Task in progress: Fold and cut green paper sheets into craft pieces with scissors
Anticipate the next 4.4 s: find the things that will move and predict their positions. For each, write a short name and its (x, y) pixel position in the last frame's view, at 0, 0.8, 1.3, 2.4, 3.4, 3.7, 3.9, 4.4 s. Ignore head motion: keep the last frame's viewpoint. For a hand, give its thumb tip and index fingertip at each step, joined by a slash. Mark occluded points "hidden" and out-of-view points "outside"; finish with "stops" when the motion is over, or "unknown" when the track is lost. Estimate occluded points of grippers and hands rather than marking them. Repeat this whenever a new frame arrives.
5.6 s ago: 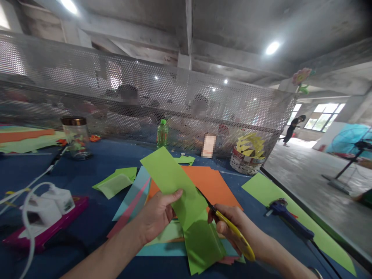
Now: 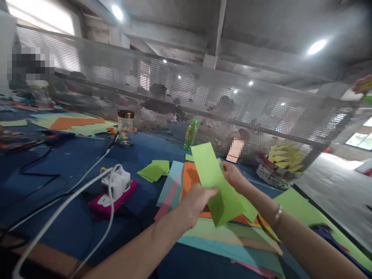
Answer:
green paper strip: (215, 183) (217, 208) stops
pale green paper square: hidden (228, 221) (224, 226) (222, 226) stops
left hand: (222, 191)/(223, 188) (222, 198)/(225, 196) (204, 231)/(224, 225) (198, 232)/(220, 230) (202, 227)/(216, 225) stops
right hand: (221, 169)/(219, 166) (234, 227)/(223, 211) (231, 231)/(223, 223) (231, 234)/(224, 239) (228, 243)/(226, 215) (232, 218)/(230, 216) (230, 220)/(231, 217) (232, 215)/(232, 218)

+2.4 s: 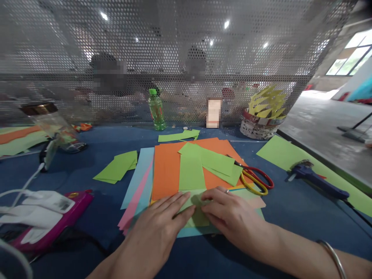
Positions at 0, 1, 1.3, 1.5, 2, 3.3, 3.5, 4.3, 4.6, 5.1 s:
left hand: (172, 222)/(198, 209) (175, 216)/(192, 206) (177, 215)/(192, 208) (177, 215)/(191, 208) (177, 214)/(192, 207) (164, 222)/(195, 211) (160, 225)/(196, 213) stops
right hand: (208, 212)/(202, 218) (206, 220)/(202, 192) (211, 192)/(208, 191) (208, 195)/(209, 191) (210, 188)/(211, 191) (213, 187)/(210, 188) (217, 183)/(211, 183) (193, 175)/(199, 164) (195, 174)/(202, 158) (188, 173)/(197, 160)

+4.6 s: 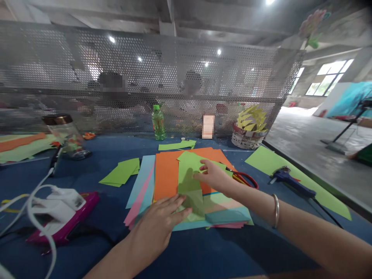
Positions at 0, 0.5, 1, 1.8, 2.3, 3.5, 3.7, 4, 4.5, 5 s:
red and yellow scissors: (242, 177) (242, 177) (242, 177) (242, 177) (242, 177) (242, 177) (242, 177) (238, 179) (236, 182) (234, 185)
green paper strip: (189, 185) (189, 182) (190, 186) (198, 173) (204, 165) (200, 179) (197, 179) (196, 178) (193, 177) (189, 173)
pale green paper square: (192, 205) (193, 204) (192, 206) (196, 205) (200, 198) (201, 198) (198, 197) (197, 195) (194, 194) (189, 190)
left hand: (163, 222)/(192, 210) (163, 222)/(193, 210) (172, 214)/(192, 206) (197, 187)/(194, 186) (203, 178)/(203, 177) (199, 186)/(202, 183) (197, 185)/(197, 183) (194, 182)/(196, 181) (193, 181)/(193, 181) (187, 176)/(186, 177)
right hand: (192, 176)/(198, 164) (186, 175)/(194, 166) (194, 196)/(203, 195) (199, 191)/(197, 193) (205, 185)/(207, 190) (207, 183)/(215, 194) (225, 177)/(226, 184) (240, 180)/(238, 177) unknown

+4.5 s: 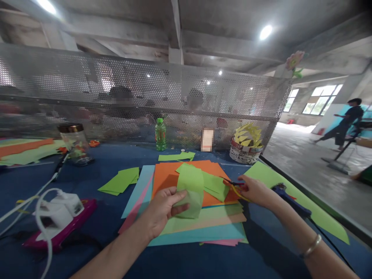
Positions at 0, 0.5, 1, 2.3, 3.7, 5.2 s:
red and yellow scissors: (232, 196) (228, 198) (222, 203) (224, 210) (224, 211) (223, 204)
green paper strip: (190, 188) (186, 184) (189, 188) (192, 189) (192, 191) (201, 186)
pale green paper square: (189, 205) (185, 201) (189, 206) (192, 207) (192, 207) (195, 215)
left hand: (189, 192)/(189, 192) (184, 187)/(183, 188) (188, 191)/(189, 193) (190, 194)/(189, 198) (190, 192)/(192, 197) (196, 200)/(201, 200)

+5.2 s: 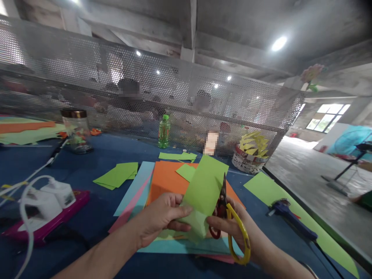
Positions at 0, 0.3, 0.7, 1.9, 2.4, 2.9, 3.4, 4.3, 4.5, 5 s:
red and yellow scissors: (228, 218) (230, 218) (230, 218) (233, 230) (233, 232) (234, 233) (232, 232) (231, 234) stops
green paper strip: (203, 192) (204, 192) (204, 193) (196, 195) (196, 197) (196, 198) (196, 196) (195, 195) (195, 195) (198, 199)
pale green paper square: (195, 224) (196, 223) (196, 223) (193, 216) (193, 217) (193, 217) (193, 216) (192, 215) (193, 216) (194, 220)
left hand: (198, 208)/(203, 208) (198, 212)/(202, 210) (196, 206)/(200, 212) (191, 200)/(193, 207) (191, 200)/(192, 206) (191, 201)/(192, 208) (191, 201)/(193, 207) (191, 201)/(192, 209) (192, 201)/(194, 209) (193, 205)/(197, 213)
right hand: (208, 220)/(211, 211) (209, 219)/(211, 206) (210, 218)/(210, 207) (220, 238)/(221, 242) (217, 241)/(223, 241) (217, 242)/(223, 244) (217, 242)/(225, 247) (213, 247)/(224, 245) (214, 249)/(226, 246) (214, 246)/(227, 248)

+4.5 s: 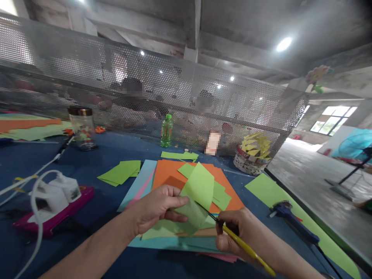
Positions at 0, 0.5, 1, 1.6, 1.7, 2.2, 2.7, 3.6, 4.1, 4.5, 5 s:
red and yellow scissors: (232, 234) (229, 235) (229, 235) (227, 236) (227, 236) (226, 237) (225, 238) (222, 239) stops
green paper strip: (197, 194) (200, 197) (199, 197) (202, 200) (201, 198) (199, 200) (204, 198) (202, 198) (199, 203) (195, 206) (196, 208)
pale green paper square: (194, 214) (196, 218) (195, 218) (195, 220) (195, 221) (195, 223) (196, 227) (195, 227) (195, 231) (195, 232) (194, 236)
left hand: (193, 199)/(196, 207) (195, 203)/(199, 211) (195, 203)/(199, 212) (196, 206)/(198, 213) (196, 206)/(198, 215) (196, 206)/(198, 214) (199, 211)/(199, 219) (197, 210)/(197, 219) (198, 214)/(200, 222) (198, 215)/(199, 222) (198, 218)/(198, 226)
right hand: (214, 246)/(227, 244) (215, 243)/(227, 246) (213, 244)/(226, 248) (210, 246)/(225, 245) (210, 244)/(224, 246) (208, 248)/(222, 247) (207, 252)/(221, 249) (204, 252)/(217, 244) (205, 253)/(218, 247) (204, 260)/(219, 246) (202, 256)/(217, 247)

